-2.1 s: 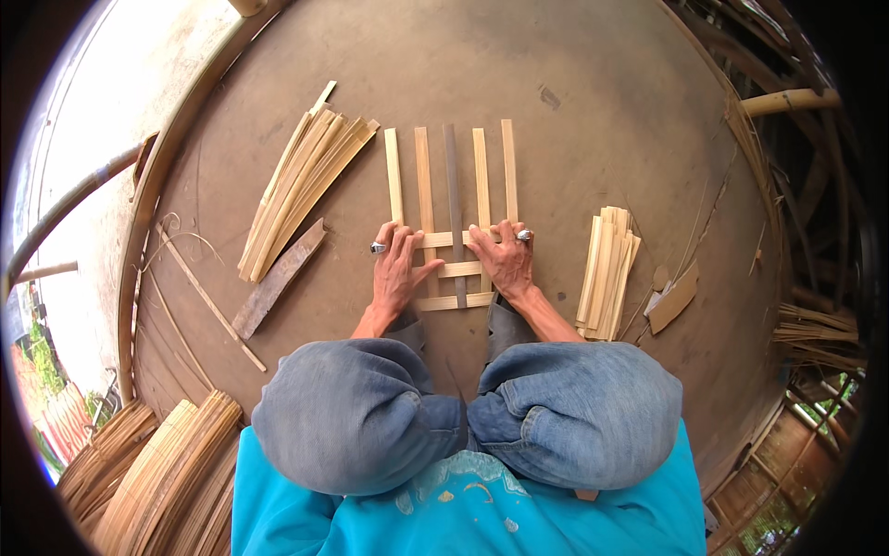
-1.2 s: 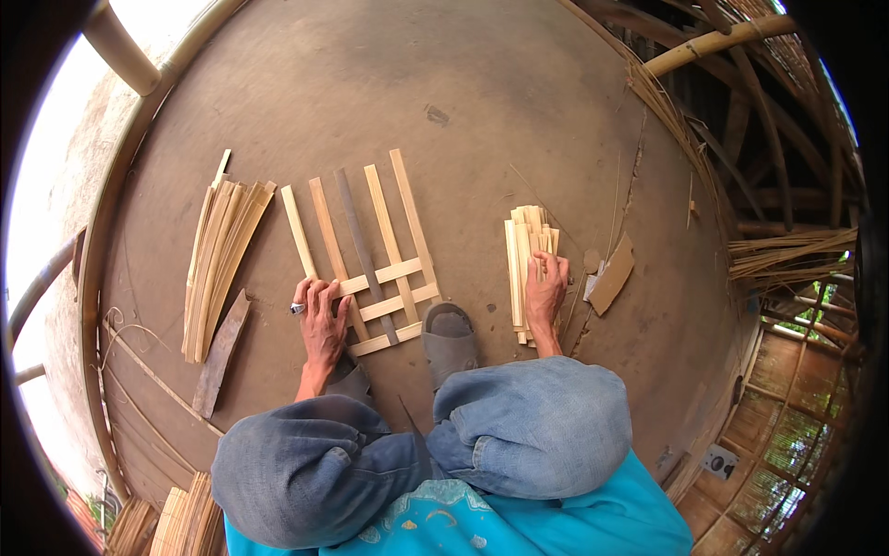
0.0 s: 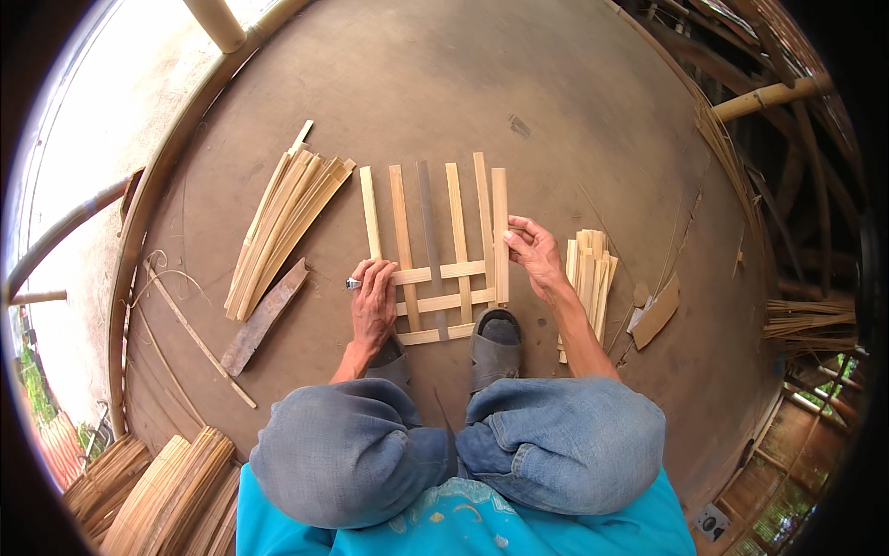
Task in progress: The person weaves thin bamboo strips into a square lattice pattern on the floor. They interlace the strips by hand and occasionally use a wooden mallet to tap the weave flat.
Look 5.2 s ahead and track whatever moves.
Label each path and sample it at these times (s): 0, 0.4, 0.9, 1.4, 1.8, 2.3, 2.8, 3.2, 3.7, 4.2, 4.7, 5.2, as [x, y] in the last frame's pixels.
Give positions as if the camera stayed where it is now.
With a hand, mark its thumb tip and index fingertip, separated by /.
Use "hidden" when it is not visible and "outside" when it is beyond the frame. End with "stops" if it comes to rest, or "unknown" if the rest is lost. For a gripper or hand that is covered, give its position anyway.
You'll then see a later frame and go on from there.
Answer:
pale flat bamboo strip: [500, 236] [440, 193] [439, 197] [420, 201] [431, 207] [428, 208] [429, 207] [419, 198] stops
left hand: [391, 281]/[393, 264] [385, 202]/[382, 187] [381, 186]/[396, 164] [363, 185]/[393, 163] [364, 189]/[394, 163] [374, 181]/[391, 162] [440, 203]/[437, 187] [442, 197]/[442, 177] [430, 183]/[431, 166] [429, 179]/[428, 166] [432, 181]/[432, 170] [434, 188]/[439, 169]
right hand: [505, 233]/[504, 221] [445, 200]/[443, 186] [441, 199]/[438, 186] [432, 201]/[419, 190] [433, 204]/[418, 200] [429, 207]/[415, 205] [455, 221]/[460, 213] [447, 228]/[460, 204] [452, 229]/[461, 211] [450, 228]/[464, 209] [449, 229]/[464, 208] [472, 193]/[481, 174]

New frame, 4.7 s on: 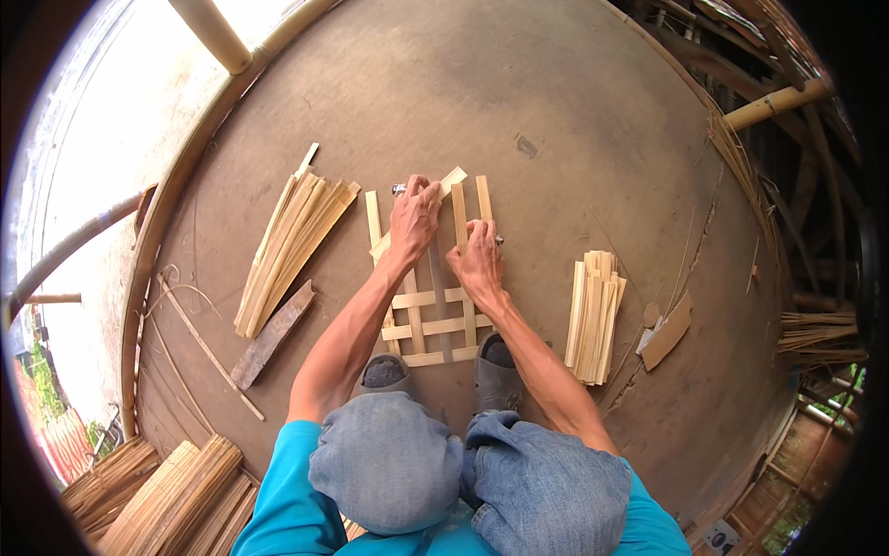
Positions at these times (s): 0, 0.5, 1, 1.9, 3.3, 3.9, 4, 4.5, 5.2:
pale flat bamboo strip: [418, 213] [424, 213] [424, 213] [428, 216] [434, 251] [434, 252] [434, 253] [437, 262] [436, 262]
left hand: [439, 202]/[440, 190] [443, 208]/[447, 190] [446, 210]/[449, 180] [375, 243]/[372, 222] [374, 265]/[377, 251] [373, 273]/[384, 253] [374, 275]/[384, 254] [389, 282]/[388, 264] [391, 278]/[387, 265]
right hand: [458, 250]/[472, 229] [480, 214]/[489, 194] [480, 213]/[489, 190] [480, 214]/[474, 191] [503, 244]/[484, 232] [487, 251]/[478, 241] [487, 252]/[477, 242] [485, 262]/[479, 250] [480, 266]/[476, 251]

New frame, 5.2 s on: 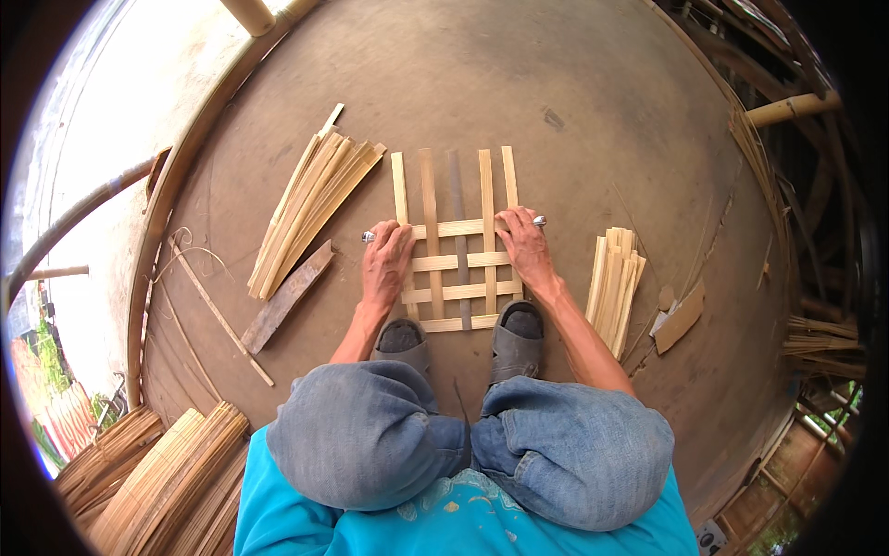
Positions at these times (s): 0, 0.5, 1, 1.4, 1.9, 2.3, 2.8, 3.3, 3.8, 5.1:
left hand: [412, 242]/[409, 229] [413, 241]/[410, 229] [416, 244]/[411, 233] [415, 244]/[409, 234] [416, 249]/[408, 230] [442, 295]/[420, 252] [446, 299]/[422, 257] [440, 291]/[421, 259] [437, 288]/[421, 256] [408, 273]/[405, 269]
right hand: [501, 235]/[498, 219] [501, 237]/[500, 221] [502, 236]/[500, 222] [502, 236]/[499, 222] [499, 242]/[499, 226] [481, 279]/[484, 253] [477, 278]/[479, 257] [477, 271]/[478, 257] [481, 273]/[482, 251] [615, 297]/[622, 290]

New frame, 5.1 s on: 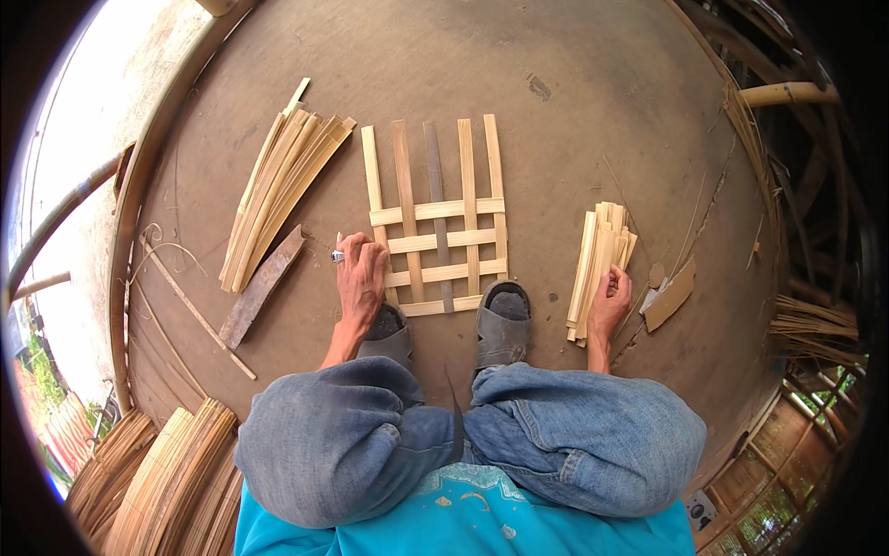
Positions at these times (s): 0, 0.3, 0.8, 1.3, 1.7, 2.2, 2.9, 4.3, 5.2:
pale flat bamboo strip: [600, 275] [579, 271] [558, 237] [484, 184] [439, 159] [439, 160] [440, 174] [408, 141] [423, 138]
left hand: [383, 255]/[380, 251] [364, 269]/[360, 266] [347, 260]/[339, 242] [364, 215]/[361, 199] [365, 167]/[353, 157] [370, 171]/[371, 157] [369, 178]/[371, 156] [408, 157]/[405, 134] [417, 155]/[415, 135]
right hand: [602, 273]/[610, 265] [589, 256]/[592, 249] [566, 223]/[566, 217] [489, 194]/[485, 175] [429, 157]/[422, 147] [428, 160]/[421, 149] [418, 165]/[422, 168] [425, 195]/[440, 177] [427, 186]/[444, 164]

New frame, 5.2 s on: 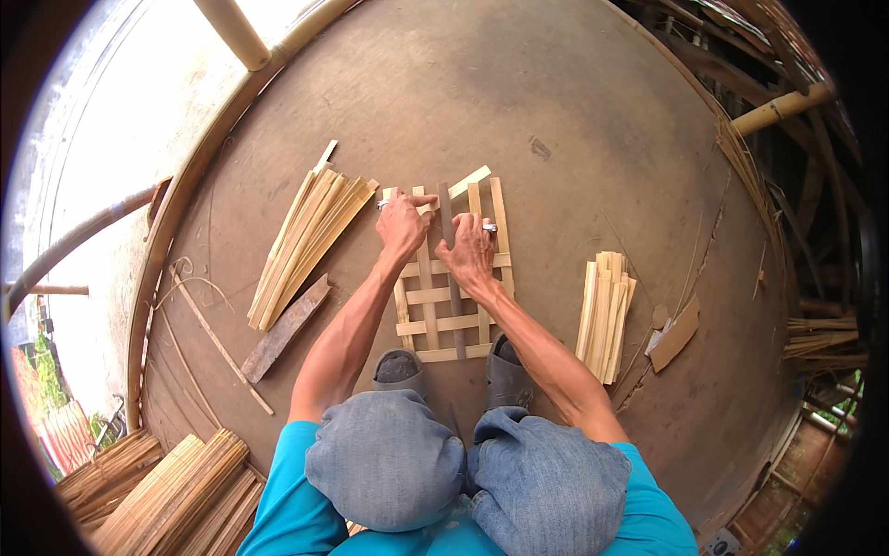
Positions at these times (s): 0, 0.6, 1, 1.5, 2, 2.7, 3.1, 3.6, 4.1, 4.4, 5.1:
left hand: [432, 214]/[430, 196] [429, 215]/[431, 197] [429, 215]/[431, 196] [434, 221]/[436, 200] [478, 197]/[476, 186] [476, 192]/[471, 188] [476, 193]/[466, 189] [468, 196]/[465, 188] [469, 195]/[465, 188] [474, 193]/[469, 190] [465, 207]/[469, 194]
right hand: [442, 244]/[457, 223] [475, 167]/[485, 163] [477, 163]/[481, 162] [497, 186]/[507, 168] [488, 190]/[501, 187] [485, 187]/[500, 194] [485, 186]/[499, 195] [485, 186]/[498, 195] [485, 186]/[499, 197] [487, 185]/[499, 193] [488, 204]/[483, 189]

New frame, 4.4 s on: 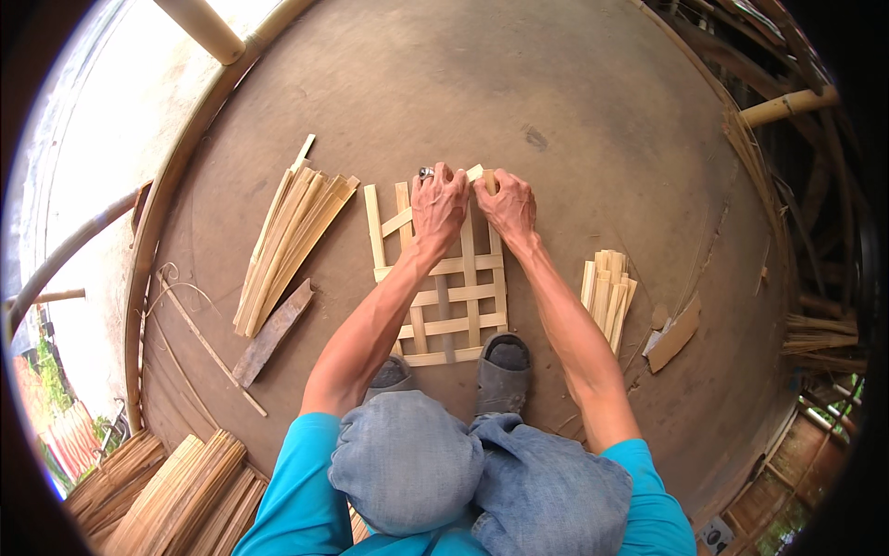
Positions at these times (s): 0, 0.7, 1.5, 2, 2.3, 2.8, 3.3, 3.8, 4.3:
pale flat bamboo strip: [431, 202] [436, 204] [436, 220] [436, 229] stops
left hand: [464, 185]/[459, 182] [454, 202]/[458, 187] [400, 234]/[397, 220] [411, 251]/[398, 229] [410, 255]/[397, 232] [368, 252]/[365, 226] [385, 240]/[366, 222] [391, 243]/[366, 224] [398, 246]/[385, 224]
right hand: [478, 177]/[492, 185] [480, 198]/[474, 182] [475, 218]/[481, 215] [469, 226]/[479, 225] [469, 226]/[479, 226] [482, 238]/[480, 220] [459, 241]/[453, 225] stops

